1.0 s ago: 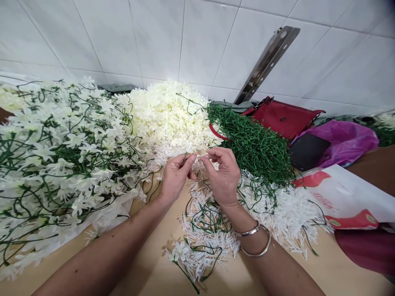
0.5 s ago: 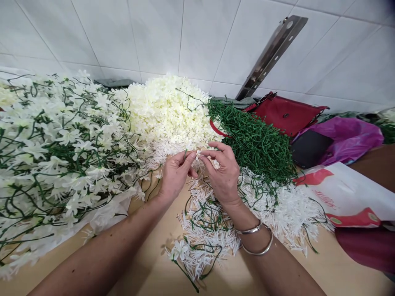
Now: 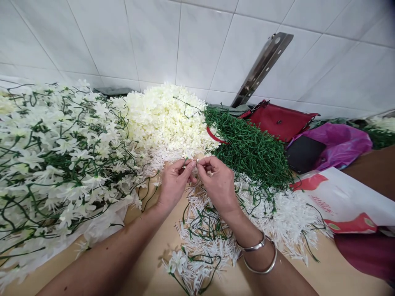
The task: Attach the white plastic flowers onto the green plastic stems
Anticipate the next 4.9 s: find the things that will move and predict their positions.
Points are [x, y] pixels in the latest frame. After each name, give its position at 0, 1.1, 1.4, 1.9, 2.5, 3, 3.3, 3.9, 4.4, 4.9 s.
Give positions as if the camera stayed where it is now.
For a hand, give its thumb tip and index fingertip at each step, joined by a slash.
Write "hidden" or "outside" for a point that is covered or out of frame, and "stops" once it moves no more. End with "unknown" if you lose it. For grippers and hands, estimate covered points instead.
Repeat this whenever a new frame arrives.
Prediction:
white plastic flower: [197, 163] [200, 164] [199, 163] [200, 160] [200, 167] [210, 163] [215, 161] [208, 168] [203, 168] [201, 168]
green plastic stem: [186, 163] [189, 161] [189, 162] [187, 160] [186, 163] [200, 166] [196, 162] [201, 169] [199, 171] [199, 172]
left hand: [198, 162]/[196, 171] [198, 162]/[196, 173] [201, 162]/[199, 170] [196, 158]/[197, 162] [179, 149]/[188, 152] [201, 171]/[207, 152] [194, 161]/[197, 158] [204, 167]/[202, 174] [201, 169]/[198, 175] [200, 169]/[199, 177]
right hand: [199, 163]/[198, 167] [201, 164]/[208, 162] [199, 163]/[208, 160] [203, 159]/[204, 161] [198, 167]/[205, 170] [210, 161]/[214, 164] [216, 159]/[216, 161] [208, 167]/[208, 169] [199, 168]/[203, 171] [197, 168]/[202, 171]

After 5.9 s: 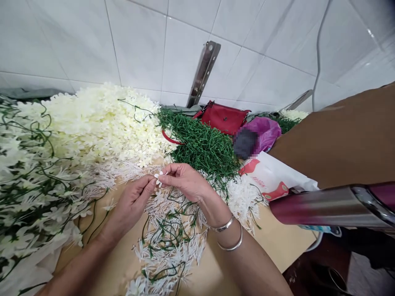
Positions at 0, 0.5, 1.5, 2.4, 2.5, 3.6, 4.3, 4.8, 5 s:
white plastic flower: [159, 178] [161, 182] [149, 183] [149, 185] [150, 184] [145, 180] [132, 163] [109, 156] [103, 148]
left hand: [158, 180]/[155, 193] [160, 185]/[157, 198] [141, 172]/[148, 178] [142, 172]/[149, 180] [142, 172]/[149, 180] [141, 169]/[145, 176] [130, 166]/[132, 173] [122, 158]/[126, 162] [113, 154]/[113, 163]
right hand: [154, 181]/[162, 178] [158, 188]/[164, 182] [248, 125]/[251, 123] [250, 139]/[255, 136] [250, 139]/[255, 136] [262, 139]/[252, 131] [136, 188]/[138, 163] [138, 184]/[139, 168] [153, 174]/[151, 163]

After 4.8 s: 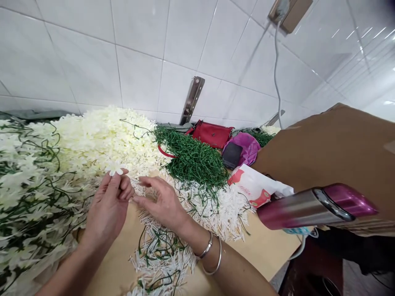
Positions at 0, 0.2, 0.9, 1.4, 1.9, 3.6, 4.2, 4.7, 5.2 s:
white plastic flower: [115, 169] [112, 163] hidden outside hidden hidden hidden hidden hidden
green plastic stem: [130, 198] [130, 200] outside hidden hidden hidden hidden hidden hidden
left hand: [127, 170]/[128, 174] [120, 167]/[119, 175] outside outside unknown
right hand: [137, 194]/[138, 180] [150, 184]/[149, 174] [156, 237]/[147, 233] [119, 277]/[106, 275] [115, 259]/[107, 257] [171, 234]/[163, 236] [184, 219]/[187, 216] [161, 220]/[165, 215] [150, 175]/[147, 174]

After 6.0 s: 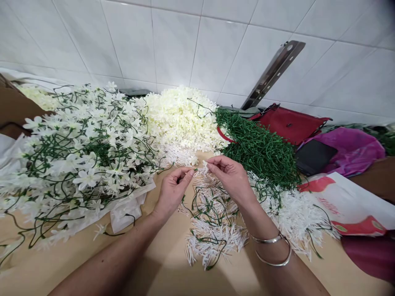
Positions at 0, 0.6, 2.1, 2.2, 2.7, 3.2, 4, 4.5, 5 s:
white plastic flower: [204, 167] [202, 168] [213, 166] [214, 169] [218, 171] [217, 177] [224, 172] [222, 175] [224, 175]
green plastic stem: [185, 204] [186, 203] [190, 174] [189, 174] [191, 180] [192, 181] [211, 169] stops
left hand: [195, 171]/[195, 174] [191, 170]/[191, 172] [215, 165]/[203, 169] [215, 167]/[204, 170] [218, 173]/[212, 171] [217, 178]/[209, 169] [212, 169]/[212, 168] [211, 172]/[211, 169] [210, 173]/[210, 174]
right hand: [208, 164]/[207, 164] [211, 165]/[207, 168] [223, 173]/[227, 173] [220, 174]/[222, 174] [219, 174]/[218, 176] [216, 179]/[218, 179] [226, 171]/[225, 173] [222, 174]/[219, 176] [225, 174]/[222, 178]

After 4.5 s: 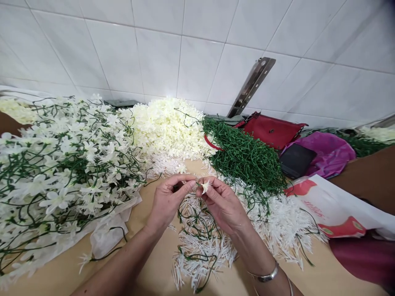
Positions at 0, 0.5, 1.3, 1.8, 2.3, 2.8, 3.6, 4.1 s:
green plastic stem: [197, 183] [198, 182] [196, 190] stops
left hand: [195, 183]/[196, 180] [195, 184]/[195, 185] [198, 191]/[200, 192] [196, 192]/[197, 195] [196, 191]/[198, 190] [195, 192]/[197, 191] [196, 191]/[198, 189] [196, 189]/[197, 196]
right hand: [204, 186]/[203, 187] [207, 185]/[207, 189] [203, 190]/[203, 193] [197, 188]/[199, 193] stops

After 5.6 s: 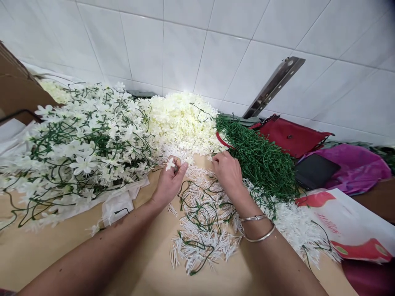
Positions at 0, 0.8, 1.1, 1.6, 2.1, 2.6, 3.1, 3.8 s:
small white plastic flower piece: hidden hidden [217, 173] [221, 169] [210, 176] [219, 170] [200, 175] [200, 174]
left hand: [187, 161]/[179, 168] [194, 171]/[193, 161] [194, 171]/[193, 169] [193, 168]/[191, 168] [192, 180]/[187, 180] [194, 170]/[192, 168] [196, 171]/[194, 175] [201, 176]/[202, 176]
right hand: [216, 160]/[211, 164] [209, 174]/[204, 174] [212, 172]/[211, 173] [223, 169]/[215, 164] [211, 174]/[208, 177] [218, 170]/[217, 166] [205, 176]/[204, 176] [205, 177]/[202, 179]

